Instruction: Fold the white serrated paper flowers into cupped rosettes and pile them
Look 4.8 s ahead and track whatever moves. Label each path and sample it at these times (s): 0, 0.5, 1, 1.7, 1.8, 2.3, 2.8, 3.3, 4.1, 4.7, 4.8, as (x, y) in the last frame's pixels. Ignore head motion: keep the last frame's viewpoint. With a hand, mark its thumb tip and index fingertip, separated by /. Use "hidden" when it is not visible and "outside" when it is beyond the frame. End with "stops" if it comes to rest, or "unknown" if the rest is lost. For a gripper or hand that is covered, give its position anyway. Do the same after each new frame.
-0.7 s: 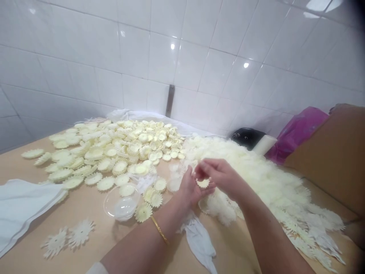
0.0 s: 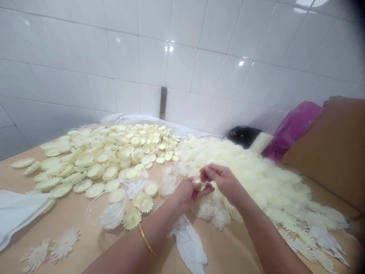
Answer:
left hand: (204, 187)/(203, 177) (202, 172)/(201, 182) (201, 171)/(201, 188) (209, 183)/(204, 184) (208, 180)/(202, 185) (199, 171)/(204, 189) (208, 180)/(203, 185) (200, 171)/(201, 189) (204, 174)/(201, 186) (195, 170)/(203, 185) (203, 177)/(205, 184)
right hand: (204, 167)/(203, 175) (201, 178)/(198, 179) (212, 172)/(213, 179) (220, 168)/(221, 176) (218, 169)/(220, 178) (215, 170)/(214, 177) (215, 170)/(212, 175) (208, 175)/(206, 179) (215, 171)/(210, 177) (217, 170)/(216, 173) (219, 169)/(218, 169)

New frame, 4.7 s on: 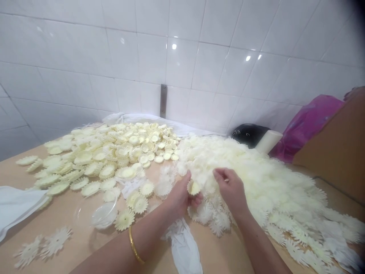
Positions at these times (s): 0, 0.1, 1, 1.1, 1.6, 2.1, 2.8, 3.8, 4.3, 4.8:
cupped stack of cream serrated paper flowers: (193, 187) (196, 188) (194, 189) (195, 186) (197, 191) (196, 188) (197, 189) (199, 193) stops
left hand: (192, 170)/(200, 186) (200, 178)/(203, 185) (195, 170)/(198, 187) (196, 171)/(201, 187) (203, 177)/(199, 185) (201, 175)/(201, 187) (200, 173)/(199, 189) (203, 174)/(195, 190) (207, 184)/(202, 189) (205, 180)/(199, 188)
right hand: (216, 170)/(215, 174) (218, 169)/(218, 170) (210, 173)/(208, 178) (216, 171)/(214, 170) (203, 176)/(199, 178) (217, 170)/(216, 168) (204, 176)/(200, 180) (201, 179)/(200, 183) (221, 169)/(218, 169) (201, 181)/(201, 177)

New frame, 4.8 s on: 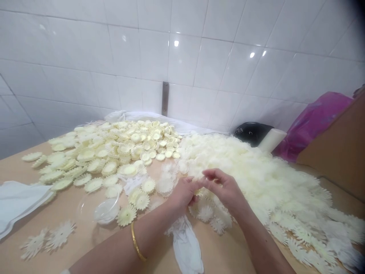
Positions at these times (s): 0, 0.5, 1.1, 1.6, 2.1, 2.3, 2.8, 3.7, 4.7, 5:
left hand: (207, 178)/(200, 186) (207, 179)/(210, 187) (208, 180)/(206, 181) (209, 182)/(204, 185) (208, 180)/(206, 188) (209, 180)/(206, 188) unknown
right hand: (202, 179)/(203, 175) (203, 179)/(202, 185) (208, 177)/(209, 186) (203, 178)/(203, 179) (217, 168)/(215, 176) (214, 170)/(214, 178) (205, 178)/(204, 183) (211, 170)/(222, 184) (205, 176)/(212, 187) (206, 174)/(220, 188)

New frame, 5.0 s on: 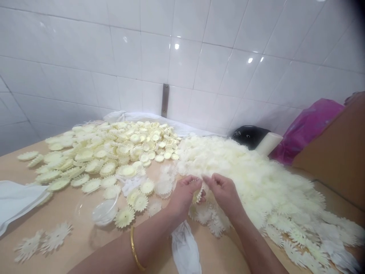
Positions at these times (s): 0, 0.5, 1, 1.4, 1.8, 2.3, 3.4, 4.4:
cupped stack of cream serrated paper flowers: (198, 193) (196, 194) (196, 190) (195, 197) (196, 200) (199, 204) (196, 199) (197, 197)
left hand: (203, 179)/(201, 184) (204, 181)/(200, 185) (206, 188)/(202, 185) (206, 184)/(201, 188) (207, 182)/(202, 192) (206, 180)/(207, 205) (198, 173)/(203, 188) (207, 184)/(202, 189)
right hand: (205, 176)/(218, 190) (207, 176)/(207, 175) (219, 172)/(217, 173) (208, 176)/(206, 178) (203, 181)/(204, 188) (204, 182)/(203, 188) (206, 177)/(205, 174) (208, 173)/(219, 188)

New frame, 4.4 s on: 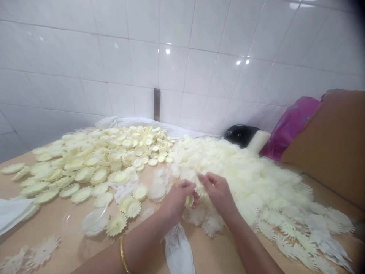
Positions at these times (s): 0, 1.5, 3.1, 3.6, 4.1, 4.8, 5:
cupped stack of cream serrated paper flowers: (189, 199) (189, 199) (186, 205) (188, 200) (187, 186) (186, 182) (183, 187)
left hand: (199, 185)/(194, 191) (199, 185)/(195, 192) (195, 183)/(191, 192) (194, 181)/(193, 191) (189, 192)/(186, 176) (195, 177)/(189, 179) (191, 177)/(185, 184)
right hand: (199, 174)/(210, 188) (196, 180)/(201, 190) unknown

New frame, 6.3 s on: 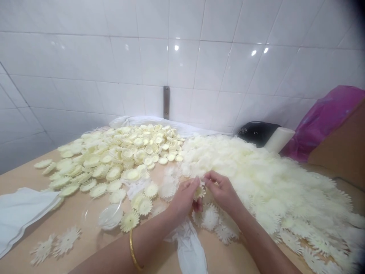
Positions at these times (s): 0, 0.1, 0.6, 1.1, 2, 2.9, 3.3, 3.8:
left hand: (199, 178)/(203, 189) (203, 181)/(205, 188) (207, 187)/(202, 192) (202, 180)/(199, 187) (210, 188)/(196, 195) (202, 176)/(197, 190) (200, 176)/(202, 188) (205, 187)/(200, 191)
right hand: (204, 177)/(205, 186) (205, 176)/(206, 184) (208, 174)/(210, 182) (220, 167)/(216, 171) (209, 174)/(209, 182) (205, 175)/(200, 182) (203, 177)/(203, 186) (199, 182)/(205, 190)

